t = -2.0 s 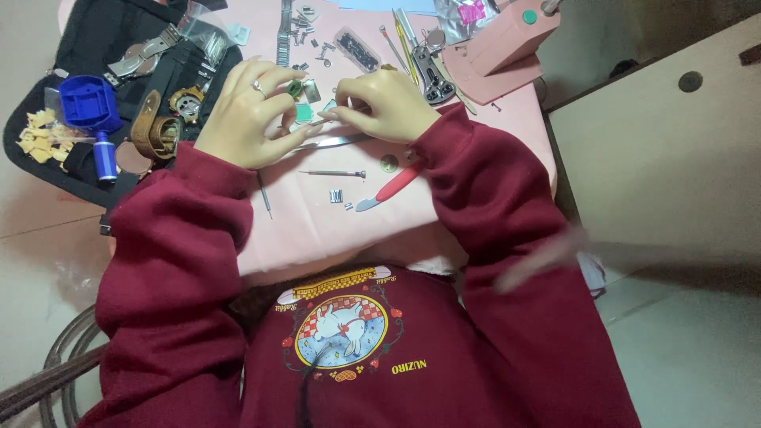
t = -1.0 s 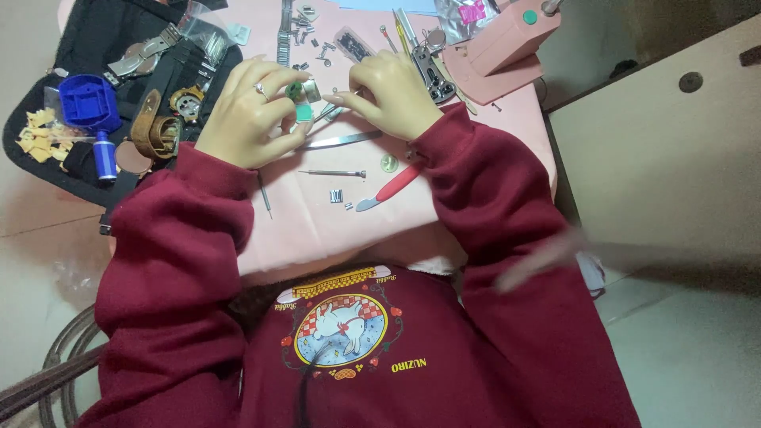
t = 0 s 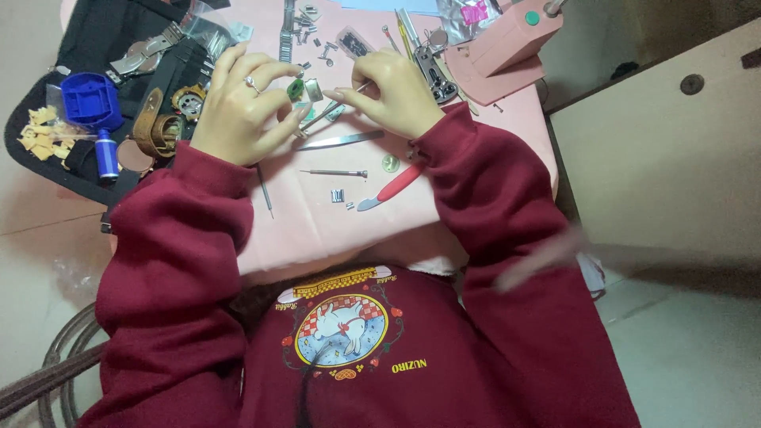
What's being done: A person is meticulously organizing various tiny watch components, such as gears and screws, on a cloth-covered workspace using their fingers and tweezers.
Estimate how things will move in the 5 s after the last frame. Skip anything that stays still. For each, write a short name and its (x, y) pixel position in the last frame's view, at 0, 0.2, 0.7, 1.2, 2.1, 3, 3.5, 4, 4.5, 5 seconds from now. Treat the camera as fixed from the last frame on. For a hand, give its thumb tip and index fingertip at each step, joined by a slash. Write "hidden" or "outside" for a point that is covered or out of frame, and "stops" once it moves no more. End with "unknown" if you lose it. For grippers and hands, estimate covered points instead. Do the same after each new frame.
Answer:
thin metal rod tool with white tip: (331, 106) (331, 103) (333, 104) (332, 106) (332, 107) (331, 105) (331, 107) (331, 107) (333, 92) (336, 79)
left hand: (304, 105)/(280, 113) (302, 107)/(279, 113) (304, 110)/(283, 113) (306, 112)/(285, 117) (313, 120)/(283, 121) (308, 115)/(279, 119) (304, 105)/(279, 108) (297, 107)/(275, 120) (285, 103)/(267, 106) (294, 141)/(300, 130)
right hand: (328, 94)/(365, 94) (329, 90)/(365, 92) (328, 91)/(365, 94) (330, 94)/(366, 98) (329, 96)/(366, 99) (326, 93)/(363, 96) (326, 96)/(363, 100) (328, 95)/(364, 99) (336, 73)/(373, 88) (343, 58)/(380, 82)

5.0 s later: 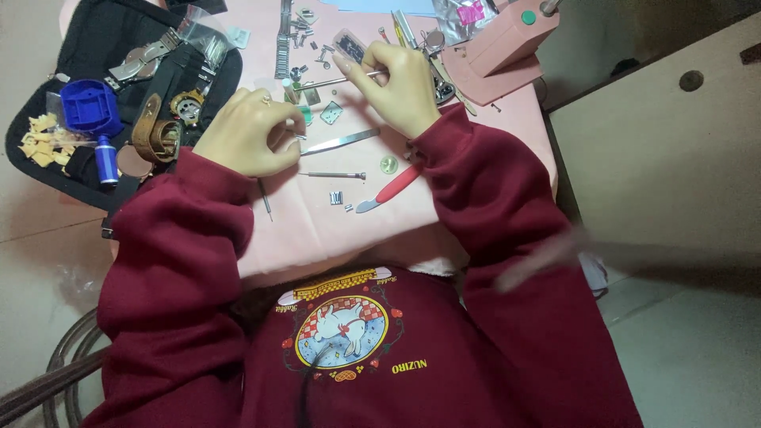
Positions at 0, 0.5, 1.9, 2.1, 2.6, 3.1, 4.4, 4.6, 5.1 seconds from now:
thin metal rod tool with white tip: (333, 81) (333, 84) (333, 83) (333, 83) (333, 83) (335, 77) (332, 102) stops
left hand: (292, 143)/(298, 131) (290, 141)/(296, 131) (291, 141)/(291, 136) (291, 137)/(289, 135) (295, 133)/(290, 129) (295, 124)/(295, 121) (309, 140)/(303, 123) stops
right hand: (339, 60)/(377, 83) (338, 61)/(374, 86) (339, 60)/(374, 84) (339, 60)/(375, 85) (339, 61)/(373, 84) (343, 52)/(378, 79) (328, 82)/(371, 93) stops

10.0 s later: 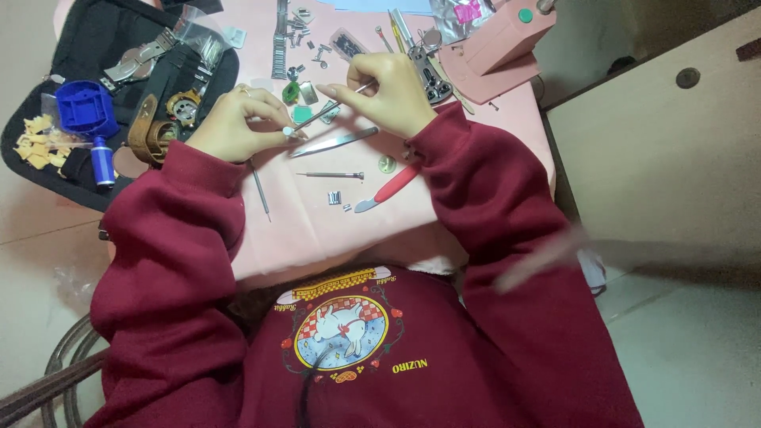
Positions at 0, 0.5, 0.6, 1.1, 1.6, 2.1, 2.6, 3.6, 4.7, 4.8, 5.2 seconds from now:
right hand: (320, 89)/(361, 97) (321, 88)/(362, 97) (321, 88)/(362, 98) (322, 87)/(361, 97) (321, 87)/(360, 97) (319, 89)/(361, 97) (320, 89)/(359, 97) (322, 88)/(358, 97) (324, 84)/(349, 82) stops

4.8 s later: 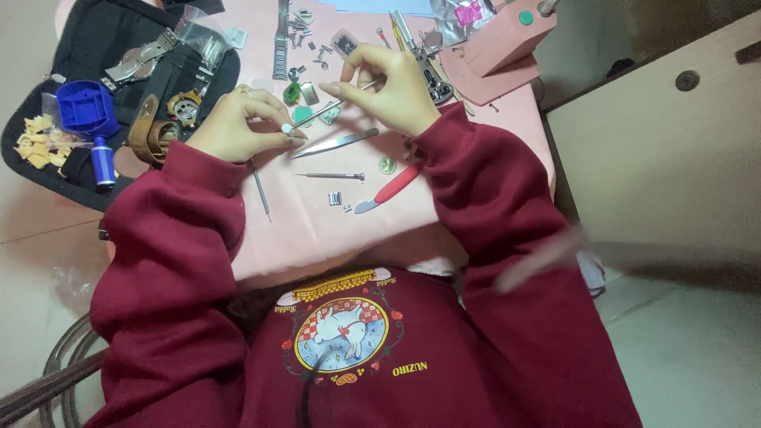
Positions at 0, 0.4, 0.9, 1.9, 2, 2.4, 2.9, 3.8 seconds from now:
left hand: (300, 143)/(292, 134) (300, 146)/(300, 129) (291, 134)/(298, 111) (263, 76)/(267, 64) (263, 76)/(268, 65) (262, 75)/(267, 63) stops

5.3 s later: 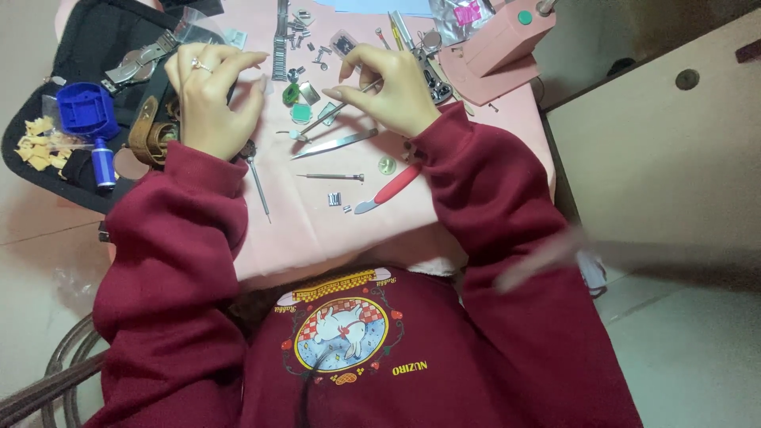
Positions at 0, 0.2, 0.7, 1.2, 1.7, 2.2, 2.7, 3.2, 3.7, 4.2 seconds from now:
thin metal rod tool with white tip: (335, 109) (335, 110) (335, 110) (336, 110) (337, 110) (336, 110) (334, 104) (340, 89) stops
left hand: (257, 75)/(264, 59) (257, 75)/(265, 59) (257, 74)/(264, 59) (257, 74)/(264, 59) (257, 74)/(264, 59) (259, 74)/(265, 61) (261, 76)/(266, 63) (301, 129)/(283, 118) (303, 153)/(299, 144) (302, 145)/(298, 139)
right hand: (326, 90)/(348, 82) (326, 93)/(348, 83) (327, 91)/(347, 81) (327, 91)/(349, 84) (328, 93)/(348, 85) (327, 90)/(347, 82) (330, 79)/(349, 73) (343, 53)/(362, 62) stops

